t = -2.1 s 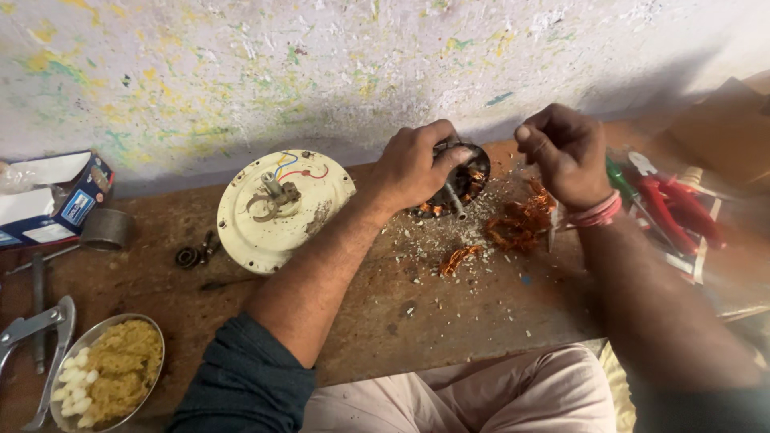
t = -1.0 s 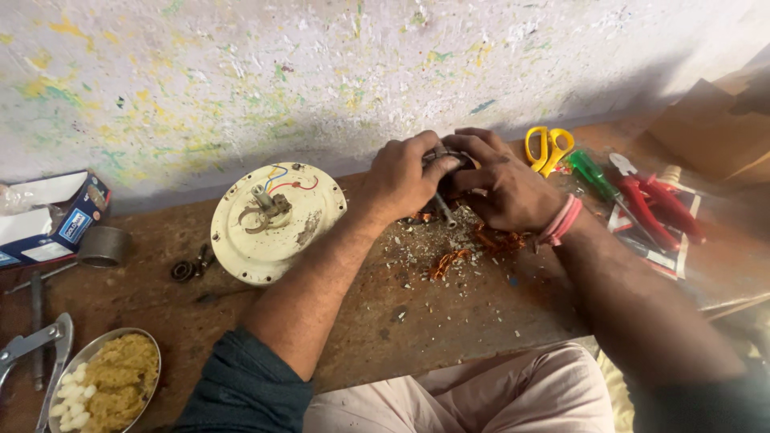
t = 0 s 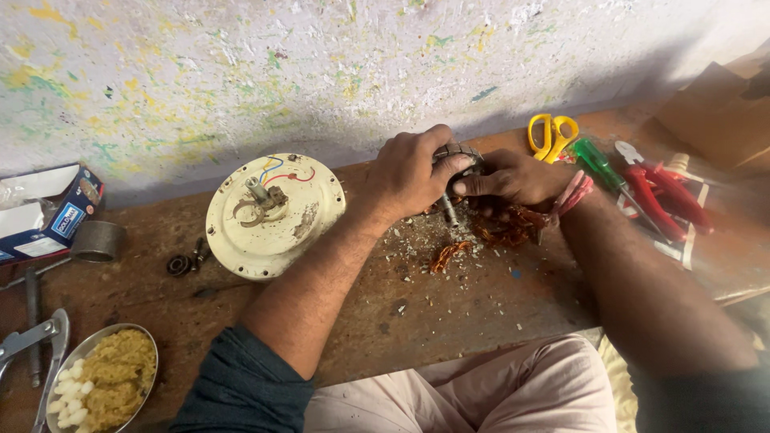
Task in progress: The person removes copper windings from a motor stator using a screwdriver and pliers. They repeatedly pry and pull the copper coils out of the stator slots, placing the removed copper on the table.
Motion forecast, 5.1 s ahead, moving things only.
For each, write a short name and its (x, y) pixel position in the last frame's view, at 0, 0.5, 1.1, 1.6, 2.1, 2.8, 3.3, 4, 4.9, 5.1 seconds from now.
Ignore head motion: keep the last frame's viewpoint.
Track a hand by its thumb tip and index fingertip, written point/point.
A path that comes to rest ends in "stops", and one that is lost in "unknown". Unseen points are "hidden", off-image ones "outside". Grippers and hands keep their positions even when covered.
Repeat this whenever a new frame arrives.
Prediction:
green-handled screwdriver: (612, 182) (612, 182) (587, 155) (530, 136) (552, 113) (513, 164) (473, 188) (529, 161) (554, 155) (537, 161)
left hand: (469, 161)/(450, 154) (466, 159)/(449, 153) (438, 166)/(439, 149) (451, 163)/(457, 151) (455, 154)/(451, 136) (452, 152)/(447, 130) (456, 159)/(455, 144) (454, 150)/(451, 132) stops
right hand: (457, 189)/(468, 202) (460, 191)/(451, 163) (587, 154)/(596, 141) (546, 92)/(555, 77) (538, 113)/(540, 116) (503, 175)/(507, 173) (486, 196)/(485, 175) (520, 146)/(504, 153) (545, 132)/(511, 152) (515, 137)/(505, 165)

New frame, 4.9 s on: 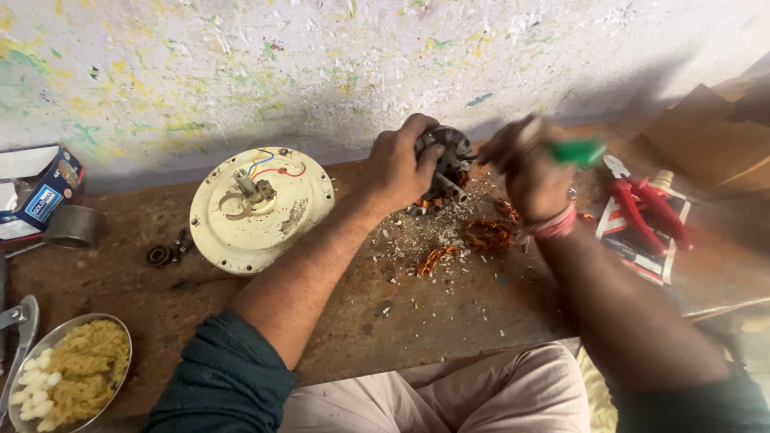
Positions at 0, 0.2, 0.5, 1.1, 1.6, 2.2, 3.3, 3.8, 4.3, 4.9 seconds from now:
round motor stator with shaft: (442, 167) (443, 164) (444, 170) (442, 182) (441, 181) (447, 178) (445, 181) (453, 182) stops
green-handled screwdriver: (550, 154) (533, 159) (554, 142) (585, 129) (578, 128) (549, 155) (502, 173) (509, 183) (516, 168) (536, 192)
left hand: (442, 148)/(441, 133) (444, 147)/(444, 129) (444, 152)/(441, 134) (451, 172)/(437, 151) (444, 167)/(448, 159) (447, 161)/(451, 151) (447, 164)/(454, 142) (453, 170)/(464, 146) (456, 168)/(462, 148) (454, 175)/(458, 160)
right hand: (540, 134)/(505, 152) (511, 137)/(499, 165) (572, 104)/(541, 140) (642, 93)/(577, 116) (635, 98)/(567, 124) (544, 133)/(520, 147) (531, 179)/(529, 156) (526, 199)/(541, 182) (550, 199)/(580, 194) (527, 202)/(523, 190)

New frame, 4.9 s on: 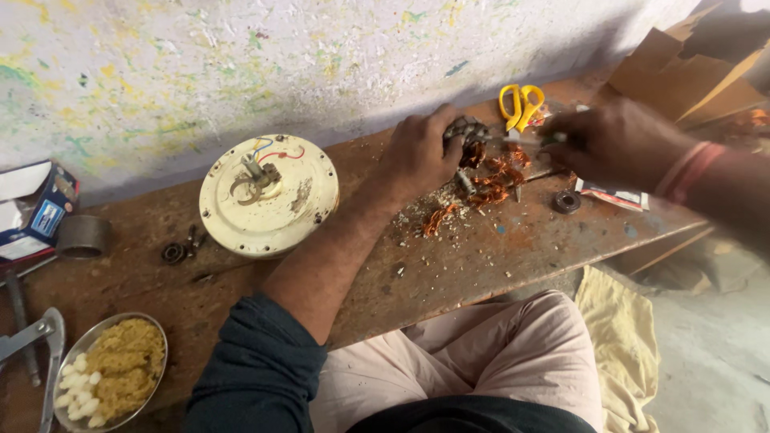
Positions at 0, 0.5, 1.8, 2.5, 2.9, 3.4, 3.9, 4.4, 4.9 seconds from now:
green-handled screwdriver: (544, 140) (522, 125) (535, 145) (536, 133) (497, 129) (535, 132) (526, 114) (540, 160) (549, 167)
left hand: (461, 137)/(463, 123) (464, 136)/(467, 124) (457, 128)/(460, 117) (459, 137)/(463, 122) (457, 131)/(459, 121) (460, 135)/(464, 122) (460, 136)/(462, 126) (455, 133)/(462, 110) (456, 130)/(462, 105)
right hand: (537, 149)/(530, 140) (566, 126)/(567, 137) (539, 148)/(525, 150) (533, 140)/(529, 133) (537, 152)/(556, 140) (536, 138)/(532, 129) (530, 114)/(551, 122) (547, 170)/(544, 157) (545, 191)/(555, 176)

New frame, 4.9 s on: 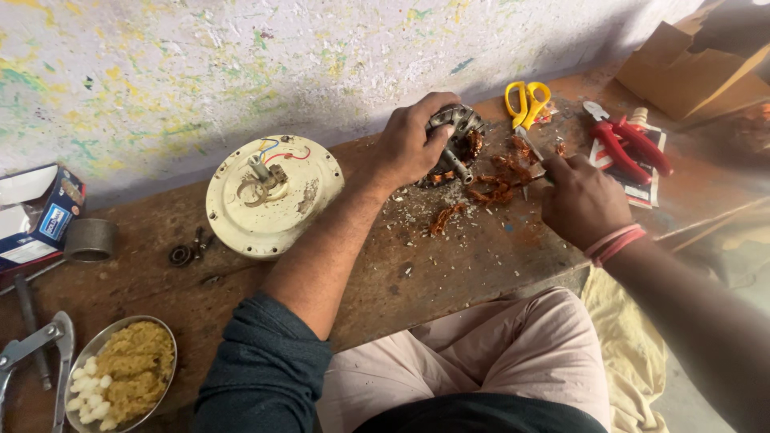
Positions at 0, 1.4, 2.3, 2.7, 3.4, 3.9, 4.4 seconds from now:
green-handled screwdriver: (543, 161) (527, 203) stops
red-handled pliers: (622, 141) (536, 177) (508, 172) (508, 161) (498, 177) (494, 168) (498, 168)
left hand: (450, 128)/(456, 103) (448, 149)/(446, 126) (450, 153)/(453, 136) (465, 157)/(454, 141) (464, 135)/(447, 135) (464, 123)/(436, 132) (463, 127)/(436, 133)
right hand: (540, 186)/(549, 171) (555, 196)/(554, 196) (555, 197)/(534, 192) (534, 178)/(537, 178) (527, 209)/(525, 200) (529, 192)/(527, 182) (526, 181)/(526, 161)

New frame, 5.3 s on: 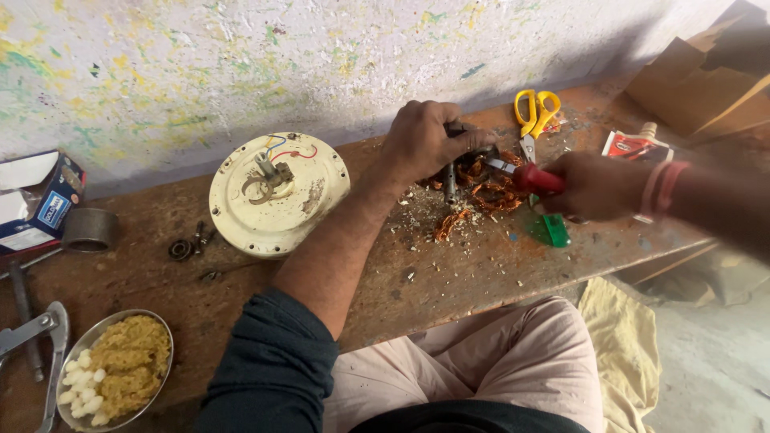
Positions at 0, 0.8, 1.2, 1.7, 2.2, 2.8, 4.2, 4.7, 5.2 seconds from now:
round motor stator with shaft: (457, 156) (456, 154) (456, 153) (459, 154) (456, 153) (459, 148) (459, 137) (439, 145) (450, 143)
red-handled pliers: (537, 180) (532, 175) (539, 177) (548, 180) (538, 165) (614, 147) (654, 133) stops
copper wire clump: hidden hidden hidden hidden hidden (478, 150) hidden hidden (540, 184)
left hand: (488, 142)/(459, 141) (482, 129)/(449, 134) (488, 136)/(452, 140) (489, 152)/(456, 146) (481, 131)/(447, 137) (482, 119)/(452, 130) (473, 105)/(447, 110) (437, 99)/(420, 119) (457, 110)/(446, 117)
right hand: (538, 208)/(535, 198) (540, 201)/(536, 180) (544, 189)/(542, 170) (545, 189)/(531, 193) (533, 180)/(529, 166) (604, 171)/(601, 154) (474, 137)/(479, 142) (559, 84)/(550, 97) (517, 121)/(510, 119)

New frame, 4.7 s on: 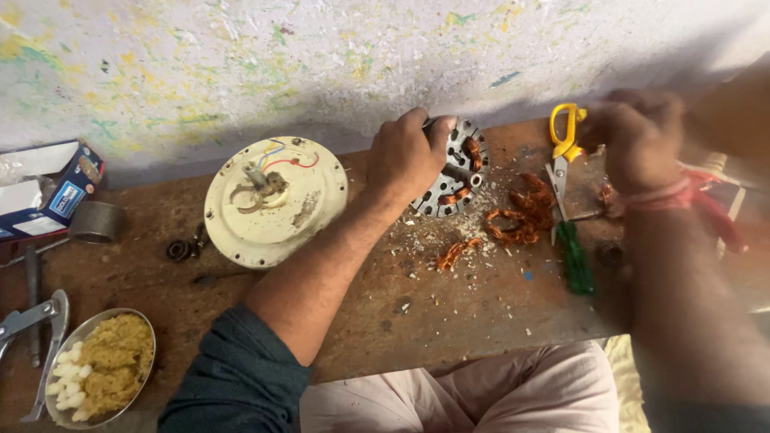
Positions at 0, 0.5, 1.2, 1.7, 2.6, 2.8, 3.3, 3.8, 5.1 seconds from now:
round motor stator with shaft: (449, 168) (459, 169) (473, 173) (472, 174) (465, 178) (465, 175) (470, 184) (459, 173) (470, 177)
left hand: (449, 119)/(431, 139) (469, 134)/(458, 138) (471, 171)/(469, 164) (474, 170)/(474, 148) (464, 172)/(480, 156) (463, 168)/(476, 151) (473, 183)/(491, 168) (461, 167)/(455, 152) (475, 170)/(478, 151)
right hand: (592, 112)/(580, 126) (537, 151)/(531, 147) (520, 175)/(518, 157) (518, 180)/(516, 163) (516, 180)/(512, 166) (522, 167)/(519, 154) (519, 174)/(515, 164) (539, 160)/(558, 152) (566, 258)/(580, 241)

